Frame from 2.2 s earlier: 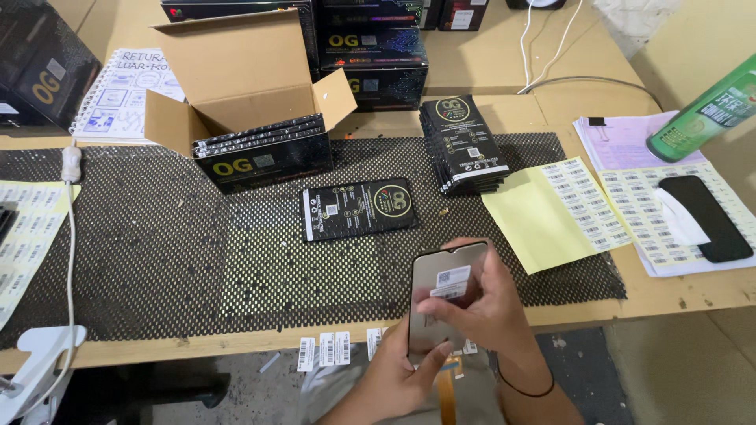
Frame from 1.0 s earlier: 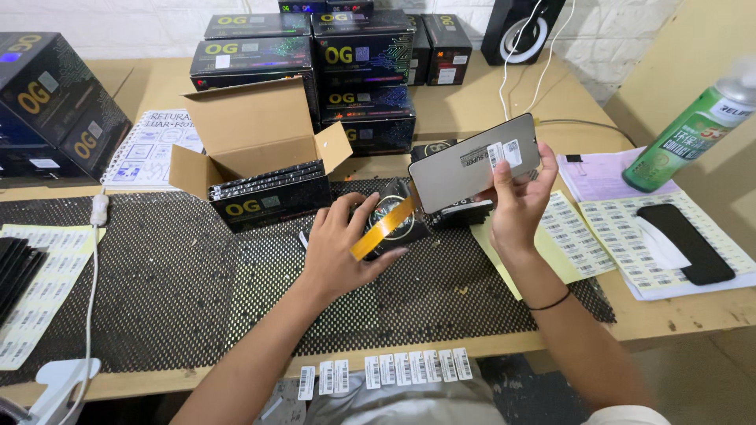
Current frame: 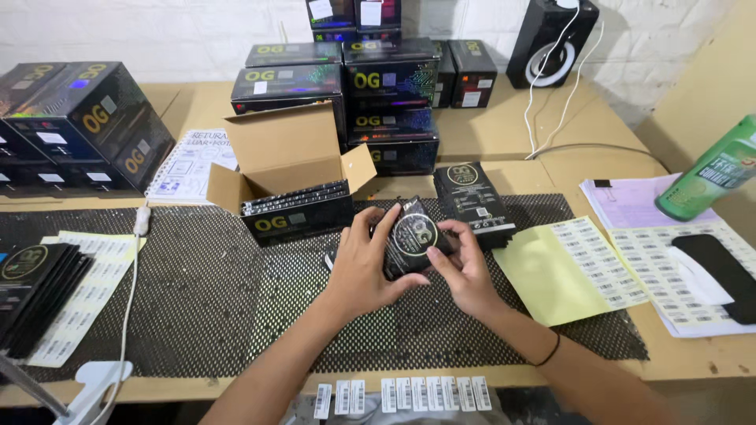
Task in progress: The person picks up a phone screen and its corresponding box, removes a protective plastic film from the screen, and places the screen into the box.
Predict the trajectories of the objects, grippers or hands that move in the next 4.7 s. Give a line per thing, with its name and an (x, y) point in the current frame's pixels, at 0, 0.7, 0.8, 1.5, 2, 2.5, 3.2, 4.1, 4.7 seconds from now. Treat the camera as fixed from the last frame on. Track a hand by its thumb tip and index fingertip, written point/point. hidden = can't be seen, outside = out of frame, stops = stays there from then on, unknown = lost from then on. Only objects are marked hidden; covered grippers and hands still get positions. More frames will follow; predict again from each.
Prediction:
black OG screen sleeve: (392, 246) (292, 189) (296, 191) hidden hidden hidden hidden hidden hidden
black OG screen sleeve: (472, 197) (472, 197) (472, 197) (471, 192) (416, 248) (418, 262) (369, 271) stops
phone screen with orange flex cable: hidden hidden hidden hidden hidden hidden (445, 284) (435, 249) (431, 250)
left hand: (422, 273)/(395, 207) (291, 189)/(304, 169) (298, 191)/(307, 176) (372, 218)/(358, 185) (424, 290)/(410, 209) (424, 294)/(432, 233) (417, 330)/(407, 337) (434, 340)/(450, 359) (434, 333)/(447, 360)
right hand: (433, 253)/(438, 229) (498, 195)/(507, 178) (498, 199)/(507, 185) (489, 208)/(496, 189) (458, 254)/(440, 226) (457, 255)/(453, 255) (462, 281)/(456, 293) (448, 274)/(449, 287) (446, 273)/(437, 280)

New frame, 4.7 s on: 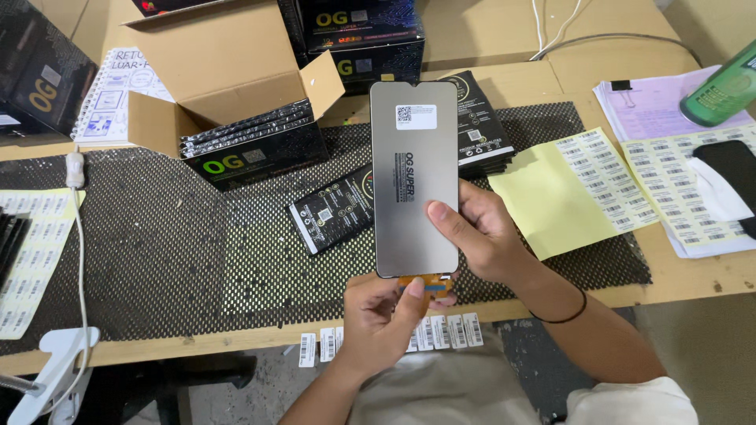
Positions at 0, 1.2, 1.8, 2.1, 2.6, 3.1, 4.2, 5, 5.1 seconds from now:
phone screen with orange flex cable: (415, 179) (442, 135) (434, 140) (431, 139) (438, 143) (414, 175) (399, 265) (413, 248) (434, 249)
clear printed protective film: hidden hidden hidden hidden hidden hidden hidden (413, 248) (434, 249)
left hand: (420, 281)/(436, 306) (435, 328)/(436, 314) (455, 338)/(454, 319) (457, 338)/(453, 319) (443, 396)/(435, 350) (443, 364)/(424, 362) (414, 299)/(424, 286) (376, 296)/(357, 263) (411, 312)/(369, 254)
right hand: (434, 207)/(424, 214) (457, 154)/(440, 147) (450, 158)/(436, 158) (448, 164)/(449, 179) (453, 161)/(442, 170) (429, 215)/(429, 224) (419, 251)/(448, 287) (488, 228)/(487, 212) (503, 212)/(502, 201)

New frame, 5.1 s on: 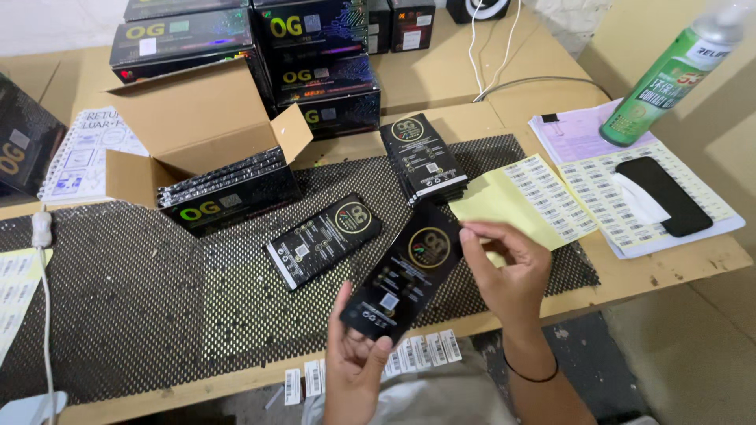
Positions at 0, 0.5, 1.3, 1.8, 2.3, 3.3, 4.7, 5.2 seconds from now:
phone screen with orange flex cable: (405, 274) (383, 266) (388, 291) (366, 294) (421, 301) (413, 282) (412, 288) (434, 288)
clear printed protective film: (405, 274) (409, 361) (435, 375) (420, 366) (431, 302) (433, 294) (414, 287) (434, 288)
left hand: (390, 337)/(346, 286) (390, 340)/(349, 303) (382, 369)/(344, 321) (364, 364)/(322, 318) (401, 344)/(398, 291) (365, 321)/(384, 304) (362, 334)/(375, 305) (390, 343)/(396, 313)
right hand: (461, 234)/(460, 225) (446, 403)/(467, 393) (503, 324)/(499, 322) (488, 316)/(482, 312) (494, 239)/(493, 252) (506, 263)/(501, 271) (455, 231)/(443, 230) (456, 269)/(443, 249)

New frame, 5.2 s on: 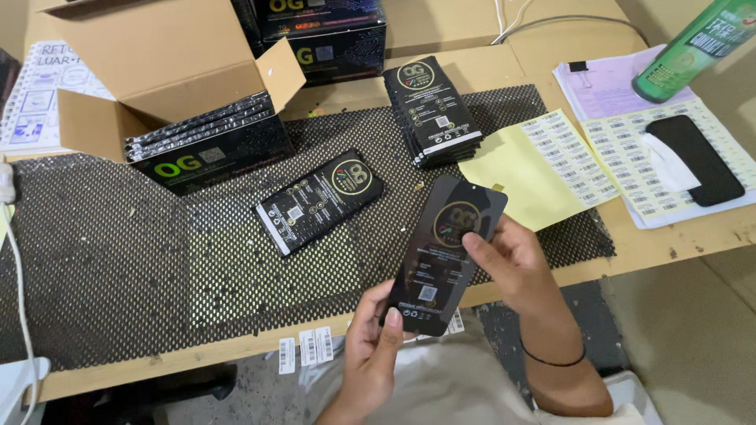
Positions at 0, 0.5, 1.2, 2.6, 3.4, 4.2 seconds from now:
phone screen with orange flex cable: (445, 256) (433, 283) (426, 300) (420, 279) (390, 265) (390, 220)
clear printed protective film: (445, 256) (433, 283) (426, 300) (420, 279) (390, 265) (390, 220)
left hand: (396, 313)/(402, 281) (407, 299)/(397, 333) (392, 287)/(380, 326) (406, 270)/(405, 297) (371, 270)/(361, 240) (393, 245)/(392, 225)
right hand: (472, 237)/(458, 212) (446, 262)/(437, 254) (441, 282)/(444, 289) (445, 210)/(477, 240) (440, 245)/(400, 232) (413, 263)/(407, 254)

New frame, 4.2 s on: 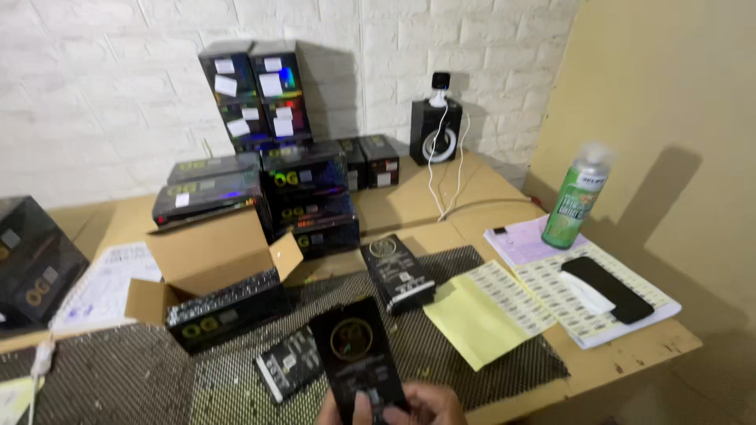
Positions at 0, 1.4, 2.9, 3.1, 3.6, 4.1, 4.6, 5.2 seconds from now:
black OG screen sleeve: (298, 358) (298, 358) (298, 358) (298, 358) (298, 358) (298, 358) (311, 346) (309, 324)
phone screen with orange flex cable: (360, 366) (349, 382) (385, 408) (391, 400) (393, 411) (362, 349) (384, 271) (403, 247)
small white barcode sticker: hidden hidden (396, 401) (386, 382) (390, 389) (365, 328) (391, 253) (420, 235)
left hand: (363, 387)/(363, 371) (337, 390)/(344, 362) outside/(370, 402) outside/(374, 395) outside/(379, 399) (364, 411)/(345, 330) (344, 368)/(313, 313) (352, 336)/(318, 288)
right hand: (382, 405)/(378, 398) outside/(392, 416) (392, 418)/(396, 391) (378, 391)/(386, 353) (374, 407)/(384, 368) (381, 337)/(368, 316) (401, 261)/(410, 226) (426, 249)/(450, 222)

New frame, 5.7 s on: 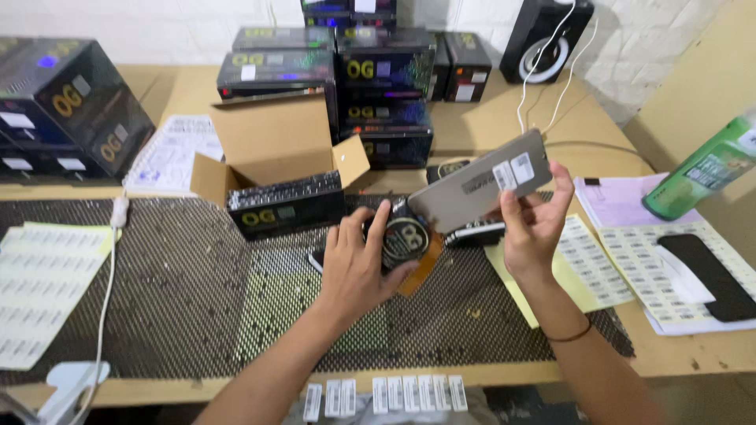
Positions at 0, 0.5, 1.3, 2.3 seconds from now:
left hand: (416, 260)/(387, 201) (415, 258)/(378, 195) (409, 252)/(381, 200) (384, 240)/(379, 198)
right hand: (511, 194)/(554, 168) (513, 195)/(550, 175) (520, 199)/(557, 180) (426, 251)/(433, 227)

